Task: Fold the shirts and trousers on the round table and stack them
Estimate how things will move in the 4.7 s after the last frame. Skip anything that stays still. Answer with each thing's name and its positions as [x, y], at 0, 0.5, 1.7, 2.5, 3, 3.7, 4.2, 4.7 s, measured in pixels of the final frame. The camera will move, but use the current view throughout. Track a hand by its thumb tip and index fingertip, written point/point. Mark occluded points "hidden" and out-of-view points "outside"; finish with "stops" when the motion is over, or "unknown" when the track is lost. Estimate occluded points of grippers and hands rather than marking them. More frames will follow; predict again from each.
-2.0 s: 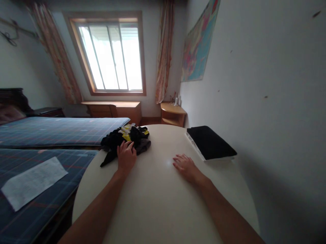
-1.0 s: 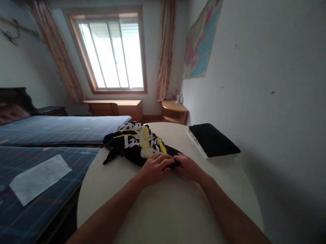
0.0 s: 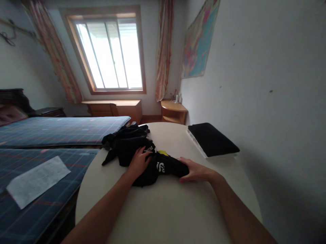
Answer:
black printed T-shirt: [153, 163] [168, 174] [164, 178] [161, 152] [158, 155] [166, 168] [160, 158] [162, 163]
left hand: [151, 156]/[154, 153] [155, 149]/[157, 151] [159, 173]/[159, 154] [160, 168]/[161, 161] [139, 140]/[138, 140] [154, 169]/[161, 156] [147, 150]/[140, 137] [149, 166]/[152, 168]
right hand: [180, 181]/[174, 162] [193, 155]/[187, 144] [184, 163]/[183, 153] [180, 163]/[178, 155] [188, 159]/[185, 154] [192, 156]/[192, 156] [185, 157]/[185, 148] [186, 156]/[184, 154]

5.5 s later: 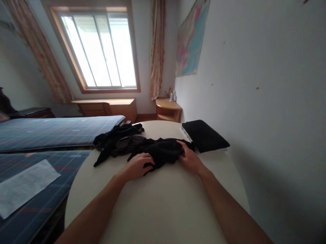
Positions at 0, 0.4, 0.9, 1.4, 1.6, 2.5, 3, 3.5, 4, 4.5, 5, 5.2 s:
left hand: [152, 167]/[155, 165] [141, 148]/[141, 146] [145, 156]/[149, 156] [131, 143]/[132, 143] [141, 148]/[139, 144] [142, 150]/[145, 147] [136, 147]/[132, 136] [135, 147]/[133, 138] [151, 160]/[152, 156] [151, 158]/[151, 158] [153, 162]/[153, 163] [150, 165]/[154, 162]
right hand: [179, 154]/[177, 141] [187, 141]/[191, 136] [176, 174]/[173, 160] [192, 143]/[191, 143] [189, 146]/[188, 143] [188, 141]/[189, 139] [198, 140]/[202, 133] [197, 144]/[192, 141] [178, 153]/[174, 152] [169, 158]/[168, 158] [167, 161]/[166, 159] [167, 162]/[166, 161]

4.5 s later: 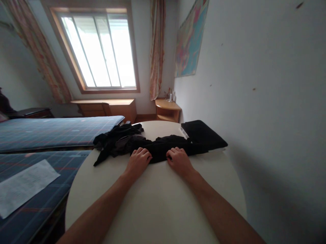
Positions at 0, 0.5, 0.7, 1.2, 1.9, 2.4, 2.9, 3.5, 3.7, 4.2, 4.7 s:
black printed T-shirt: [162, 148] [162, 148] [162, 148] [163, 146] [161, 178] [165, 188] [165, 188] [165, 188] [165, 188] [168, 191] [167, 192]
left hand: [151, 157]/[151, 158] [153, 161]/[153, 162] [150, 164]/[153, 162] [150, 156]/[152, 155] [156, 167]/[158, 166] [161, 197]/[163, 197] [153, 166]/[156, 159] [141, 157]/[142, 151] [147, 158]/[150, 155] [163, 181]/[166, 182] [161, 163]/[158, 156]
right hand: [168, 158]/[167, 157] [167, 160]/[165, 159] [166, 161]/[165, 160] [164, 162]/[162, 156] [167, 169]/[165, 169] [174, 188]/[169, 181] [172, 166]/[168, 158] [169, 165]/[170, 166] [169, 162]/[166, 159] [164, 162]/[161, 153] [167, 154]/[166, 153]

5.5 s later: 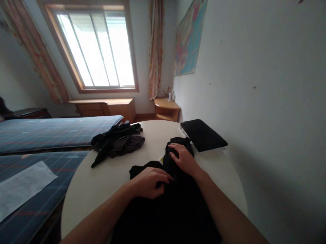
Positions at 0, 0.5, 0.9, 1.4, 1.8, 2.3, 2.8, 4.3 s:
black printed T-shirt: [169, 198] [172, 201] [174, 202] [166, 190] [165, 193] [165, 192] [168, 195] [160, 185]
left hand: [162, 187]/[171, 191] [163, 197]/[177, 199] unknown
right hand: [171, 153]/[167, 146] [174, 152]/[174, 154] [174, 152]/[174, 152] [191, 142]/[190, 146] [178, 161]/[171, 155] [178, 158]/[177, 158] [179, 162]/[177, 163] [181, 152]/[178, 148]

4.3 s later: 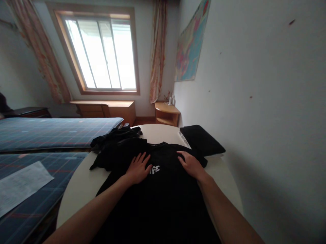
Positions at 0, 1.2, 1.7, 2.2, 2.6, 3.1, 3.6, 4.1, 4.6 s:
black printed T-shirt: [158, 190] [153, 195] [152, 196] [152, 197] [151, 196] [151, 196] [152, 197] [151, 196] [149, 195]
left hand: [151, 165]/[150, 156] [169, 179]/[169, 165] [169, 179]/[169, 165] [162, 165]/[164, 155] [162, 165]/[165, 163] [160, 164]/[158, 165] [160, 164]/[161, 166] [163, 166]/[163, 161] [164, 165]/[164, 160]
right hand: [179, 158]/[177, 153] [191, 154]/[191, 157] [191, 149]/[194, 142] [173, 175]/[170, 159] [181, 172]/[181, 170] [179, 164]/[178, 162] [177, 168]/[169, 161] [177, 162]/[175, 161] [166, 152]/[168, 148]

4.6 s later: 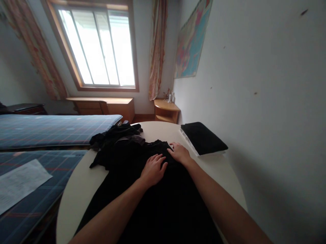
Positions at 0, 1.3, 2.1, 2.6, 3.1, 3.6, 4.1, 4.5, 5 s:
black printed T-shirt: [152, 192] [152, 189] [153, 190] [155, 189] [160, 187] [159, 186] [160, 187] [160, 187] [157, 185]
left hand: [166, 163]/[166, 157] [159, 160]/[161, 156] [160, 158]/[161, 152] [160, 156]/[161, 149] [142, 137]/[144, 137] [153, 142]/[153, 136] [164, 156]/[163, 147] [169, 161]/[170, 152] [169, 162]/[168, 151]
right hand: [168, 149]/[169, 145] [172, 146]/[174, 148] [186, 170]/[188, 167] [193, 164]/[193, 164] [199, 163]/[198, 163] [192, 160]/[193, 160] [192, 160]/[193, 160] [188, 156]/[191, 157] [175, 143]/[174, 140]

